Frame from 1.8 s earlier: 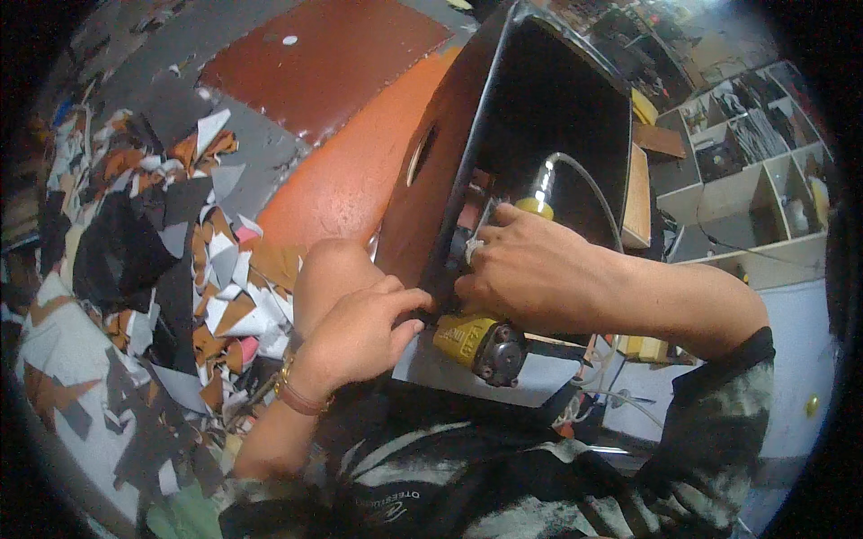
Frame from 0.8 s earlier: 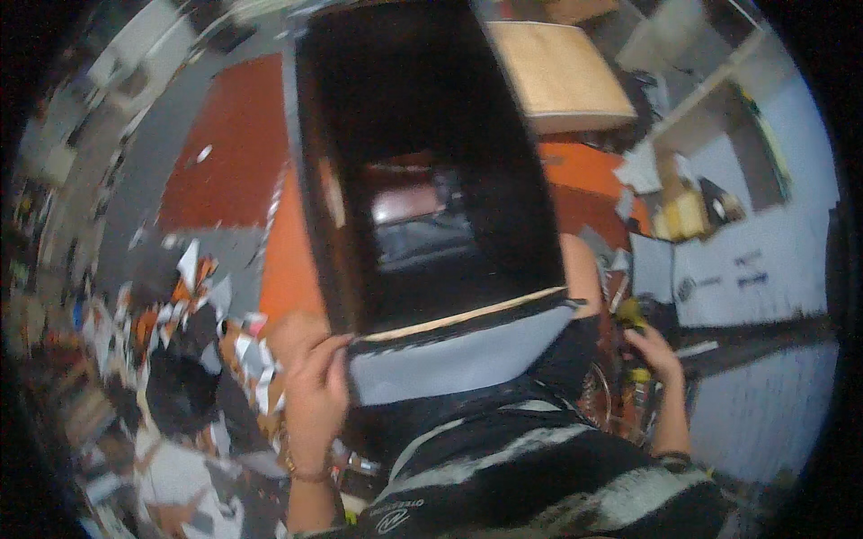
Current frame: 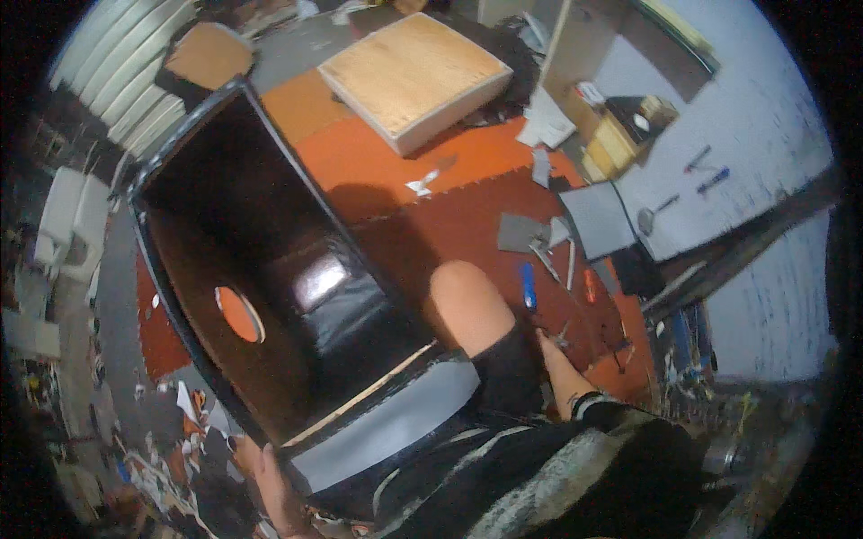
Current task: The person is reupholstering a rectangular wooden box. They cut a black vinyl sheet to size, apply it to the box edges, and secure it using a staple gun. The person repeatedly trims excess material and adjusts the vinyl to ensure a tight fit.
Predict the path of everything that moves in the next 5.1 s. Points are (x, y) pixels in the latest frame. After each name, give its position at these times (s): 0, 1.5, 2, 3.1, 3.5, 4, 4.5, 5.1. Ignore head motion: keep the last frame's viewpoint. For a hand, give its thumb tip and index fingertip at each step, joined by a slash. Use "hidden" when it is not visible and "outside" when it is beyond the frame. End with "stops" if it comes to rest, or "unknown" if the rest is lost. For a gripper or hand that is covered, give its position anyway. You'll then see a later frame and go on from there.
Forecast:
black vinyl-covered wooden box: (283, 276) (269, 301) (279, 305) (284, 288) (281, 299) (281, 293) (271, 275) (274, 283)
metal scissors: (538, 327) (335, 394) (361, 344) (538, 297) (559, 339) (560, 341) (554, 357) (557, 348)
black vinyl strip with grey backing: (388, 424) (378, 442) (377, 439) (388, 417) (392, 415) (404, 382) (391, 397) (381, 411)
left hand: (270, 450)/(265, 431) (304, 453)/(287, 425) (308, 468)/(300, 451) (284, 472)/(284, 460) (326, 450)/(321, 440) (425, 307)/(424, 288) (474, 313)/(457, 297) (353, 331)/(362, 317)
right hand: (535, 347)/(535, 351) (351, 429)/(360, 374) (393, 383)/(377, 330) (536, 303)/(539, 305) (551, 352)/(562, 344) (557, 354)/(565, 350) (545, 383)/(540, 358) (557, 363)/(562, 348)

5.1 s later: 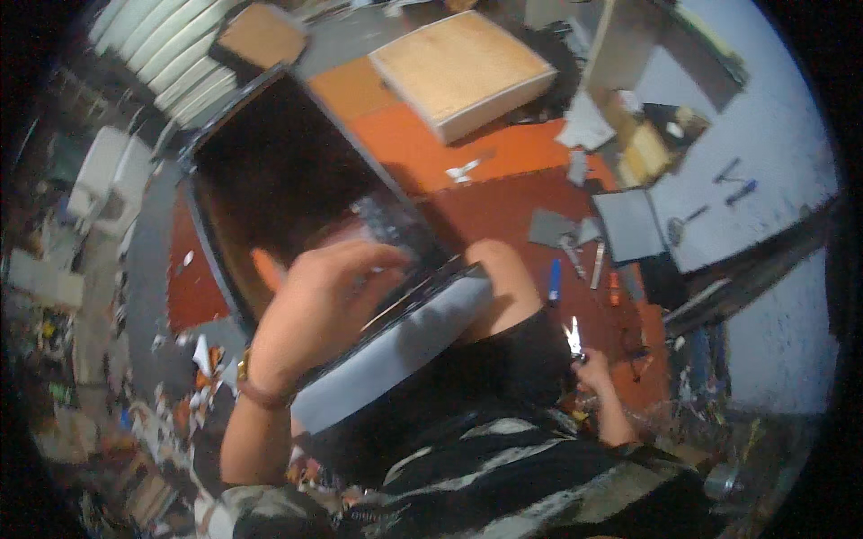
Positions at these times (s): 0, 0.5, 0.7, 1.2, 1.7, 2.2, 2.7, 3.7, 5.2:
black vinyl-covered wooden box: (317, 216) (288, 250) (280, 243) (272, 245) (276, 247) (280, 247) (267, 258) (294, 250) (316, 259)
black vinyl strip with grey backing: (394, 353) (354, 384) (365, 382) (372, 378) (406, 337) (396, 356) (396, 357) (357, 340) (391, 350)
left hand: (382, 269)/(392, 260) (299, 424)/(323, 421) (333, 418)/(331, 411) (318, 420)/(311, 413) (321, 413)/(309, 388) (322, 407)/(311, 386) (327, 403)/(310, 384) (312, 383)/(297, 362) (299, 395)/(300, 371)
right hand: (574, 363)/(581, 349) (376, 367)/(354, 363) (305, 381)/(292, 387) (327, 374)/(313, 385) (341, 395)/(299, 386) (355, 407)/(328, 404) (333, 405)/(319, 397) (297, 367)/(312, 357) (317, 387)/(343, 392)

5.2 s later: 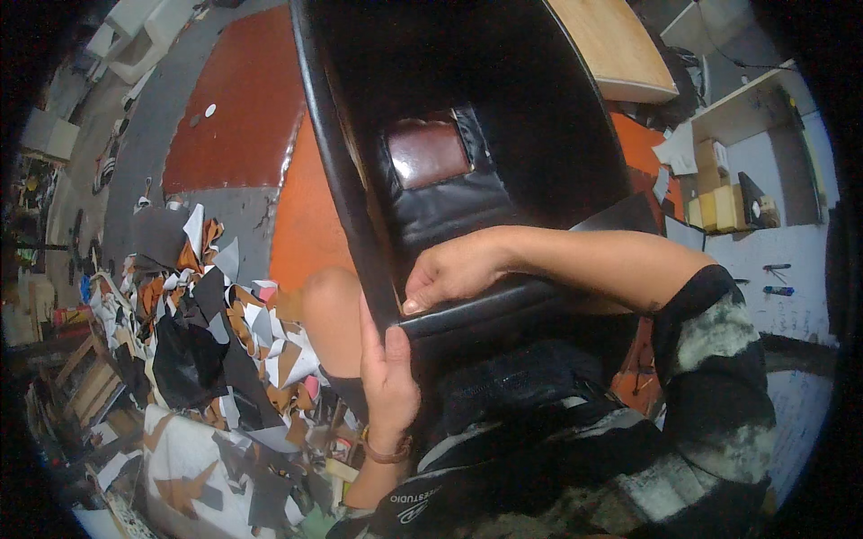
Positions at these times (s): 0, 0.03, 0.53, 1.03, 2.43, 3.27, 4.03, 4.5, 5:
black vinyl-covered wooden box: (465, 148) (466, 148) (469, 140) (470, 137) (465, 115) (461, 129) (462, 133) (490, 134) (467, 112)
black vinyl strip with grey backing: (519, 294) (520, 294) (525, 287) (544, 300) (511, 242) (518, 258) (594, 296) (546, 312) (509, 281)
left hand: (386, 324)/(378, 286) (382, 325)/(377, 286) (417, 330)/(416, 307) (409, 295)/(395, 303) (366, 291)/(360, 243) (411, 345)/(375, 288) (411, 354)/(377, 298) (382, 335)/(365, 302) (391, 303)/(357, 264)
right hand: (401, 315)/(426, 326) (401, 316)/(426, 329) (409, 310)/(422, 323) (470, 319)/(441, 286) (639, 188)/(622, 191) (641, 197)/(651, 175) (475, 338)/(468, 325) (591, 509)/(589, 521) (673, 294)/(672, 293)

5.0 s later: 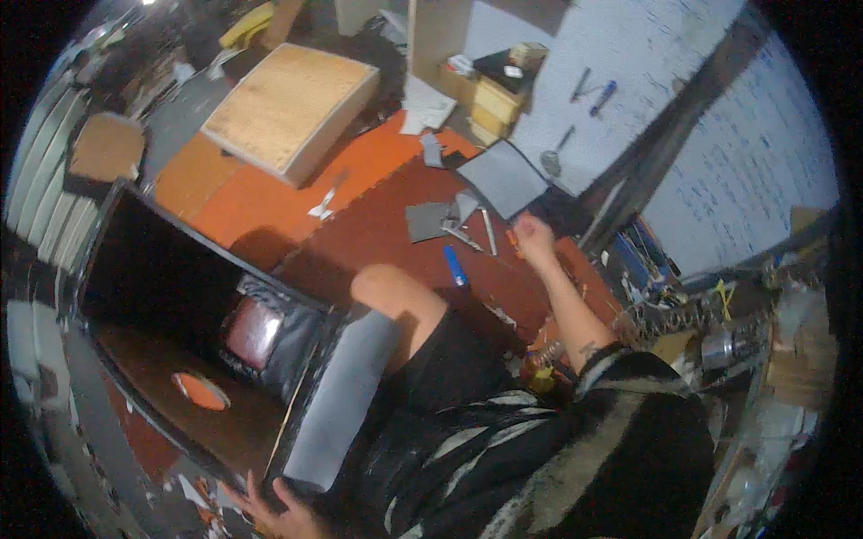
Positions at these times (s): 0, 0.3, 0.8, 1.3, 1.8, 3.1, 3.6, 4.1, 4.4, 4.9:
black vinyl-covered wooden box: (209, 337) (204, 340) (210, 337) (191, 345) (183, 361) (200, 371) (208, 368) (209, 365) (207, 368) (205, 371)
orange-handled screwdriver: (515, 244) (515, 244) (520, 254) (497, 280) (304, 408) (242, 490) (251, 485) (252, 484) (250, 486) (231, 510)
black vinyl strip with grey backing: (340, 398) (334, 398) (341, 387) (339, 394) (323, 423) (332, 439) (335, 437) (338, 437) (332, 441) (331, 440)
left hand: (276, 479)/(242, 472) (289, 476)/(236, 473) (319, 440)/(279, 423) (329, 445)/(279, 435) (374, 459)/(308, 463) (300, 495)/(271, 479) (302, 495)/(273, 480) (306, 494)/(274, 481) (315, 493)/(276, 497) (306, 483)/(270, 476)
right hand: (514, 230)/(515, 229) (499, 327)/(510, 314) (519, 259)/(531, 243) (498, 258)/(500, 264) (377, 335)/(336, 309) (344, 392)/(297, 417) (352, 397)/(319, 401) (355, 394)/(324, 400) (358, 393)/(322, 408) (360, 422)/(309, 439)

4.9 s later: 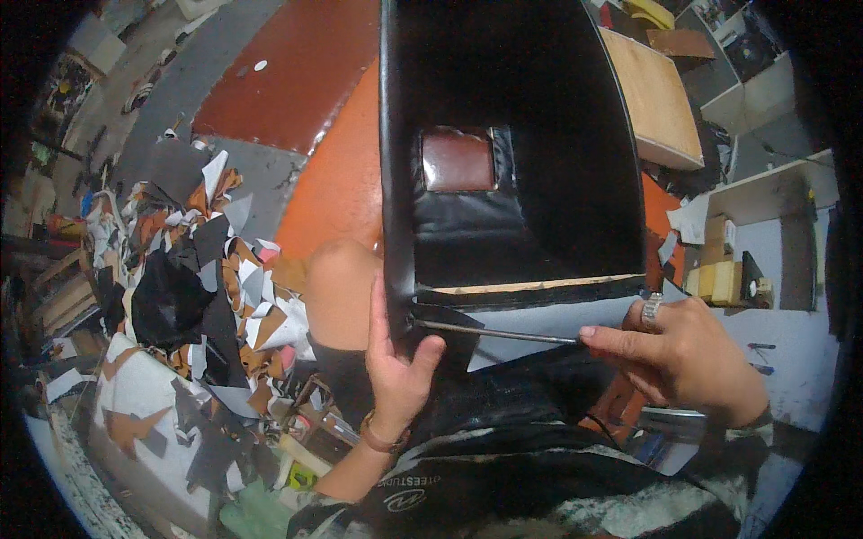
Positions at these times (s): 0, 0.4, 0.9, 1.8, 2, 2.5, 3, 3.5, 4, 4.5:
orange-handled screwdriver: (580, 341) (601, 324) (596, 335) (605, 343) (598, 339) (581, 334) (605, 329) (576, 315) (583, 324) (566, 333)
black vinyl strip with grey backing: (529, 337) (536, 332) (538, 331) (543, 332) (543, 327) (544, 321) (530, 329) stops
left hand: (449, 338)/(383, 276) (455, 321)/(391, 276) (455, 321)/(391, 274) (454, 326)/(392, 282) (454, 325)/(395, 281) (455, 321)/(394, 280) (420, 327)/(388, 277) (429, 335)/(384, 305) (409, 329)/(403, 319) (391, 316)/(386, 313)
right hand: (618, 368)/(584, 336) (628, 354)/(611, 322) (636, 361)/(591, 345) (639, 392)/(592, 346) (623, 371)/(586, 348) (597, 361)/(574, 343) (613, 353)/(598, 334) (594, 346)/(566, 333) (598, 354)/(578, 339) (583, 357)/(564, 343)

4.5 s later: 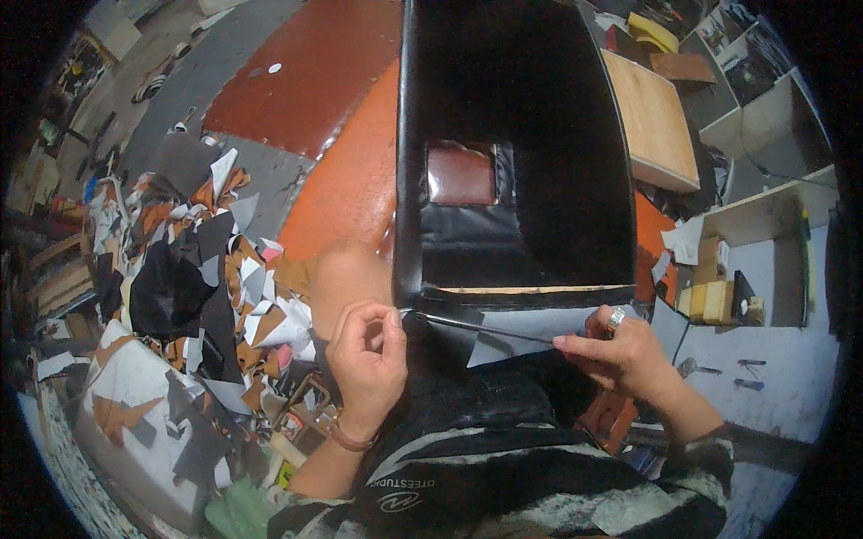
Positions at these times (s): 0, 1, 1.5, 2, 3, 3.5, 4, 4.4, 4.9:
orange-handled screwdriver: (558, 342) (544, 348) (514, 381) (629, 363) hidden hidden hidden hidden hidden
black vinyl strip with grey backing: (523, 331) (527, 324) (523, 326) (523, 326) (564, 320) (563, 320) (564, 318) (563, 319) (549, 328)
left hand: (393, 314)/(389, 312) (395, 311)/(391, 309) (384, 372)/(395, 362) (434, 363)/(417, 323) (405, 343)/(399, 332) (408, 344)/(407, 335) (419, 343)/(392, 288) (417, 342)/(391, 286) (410, 343)/(389, 284)
right hand: (575, 361)/(557, 346) (560, 361)/(550, 359) (539, 398)/(530, 381) (674, 332)/(688, 322) (438, 342)/(442, 318) (444, 348)/(419, 319) (433, 347)/(437, 291) (444, 372)/(442, 330) (457, 370)/(452, 336)

